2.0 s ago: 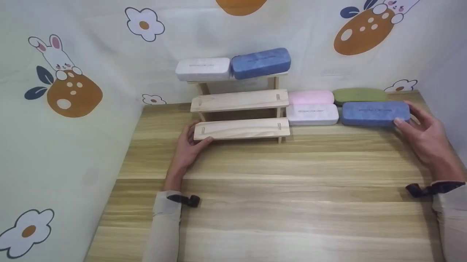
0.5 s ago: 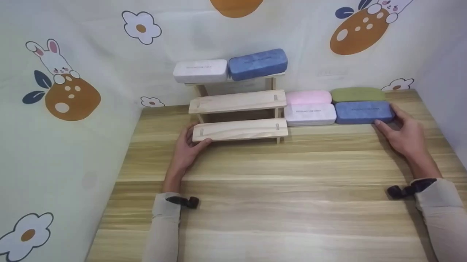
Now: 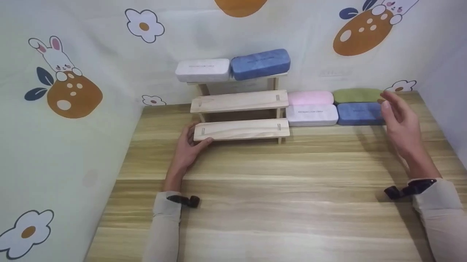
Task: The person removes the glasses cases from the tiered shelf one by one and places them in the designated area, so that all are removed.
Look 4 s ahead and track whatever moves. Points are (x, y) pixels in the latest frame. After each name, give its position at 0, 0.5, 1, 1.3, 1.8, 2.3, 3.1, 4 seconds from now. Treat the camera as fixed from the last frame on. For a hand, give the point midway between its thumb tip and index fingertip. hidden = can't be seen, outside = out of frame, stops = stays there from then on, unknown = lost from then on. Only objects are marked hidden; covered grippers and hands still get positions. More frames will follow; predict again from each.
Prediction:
blue glasses case: (260, 64) (260, 64) (260, 64) (260, 64) (260, 64) (261, 64) (261, 66) (291, 81)
right hand: (381, 100) (358, 84) (330, 68) (311, 63) (285, 63) (277, 63) (274, 67) (306, 84)

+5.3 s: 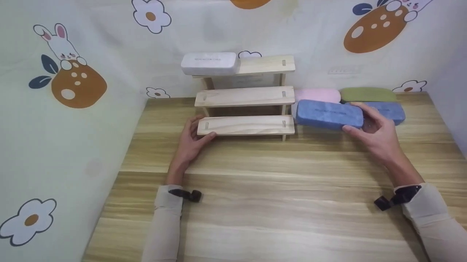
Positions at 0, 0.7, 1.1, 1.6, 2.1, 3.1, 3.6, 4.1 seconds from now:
blue glasses case: (329, 115) (326, 131) stops
right hand: (345, 118) (340, 130) (339, 133) (336, 135) (336, 133) (336, 132) (338, 124) (315, 115)

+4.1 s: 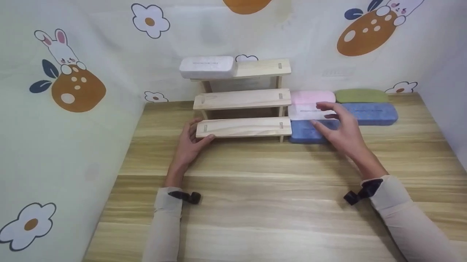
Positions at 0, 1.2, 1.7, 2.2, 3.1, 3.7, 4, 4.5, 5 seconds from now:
white glasses case: (207, 67) (207, 67) (207, 67) (207, 67) (209, 69) (217, 74) (223, 77) (249, 73) (269, 83)
right hand: (311, 116) (243, 84) (232, 75) (224, 68) (219, 75) (230, 76) (237, 79) (265, 79) (287, 89)

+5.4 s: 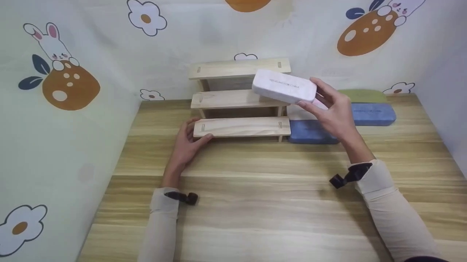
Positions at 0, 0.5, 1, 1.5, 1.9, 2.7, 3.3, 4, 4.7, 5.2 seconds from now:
white glasses case: (285, 87) (301, 97) (316, 103) (332, 110) (341, 118) (355, 127) (369, 131) (380, 135) (374, 133) (373, 132)
right hand: (303, 94) (319, 102) (335, 109) (352, 116) (361, 123) (376, 132) (390, 135) (400, 138) (393, 135) (390, 132)

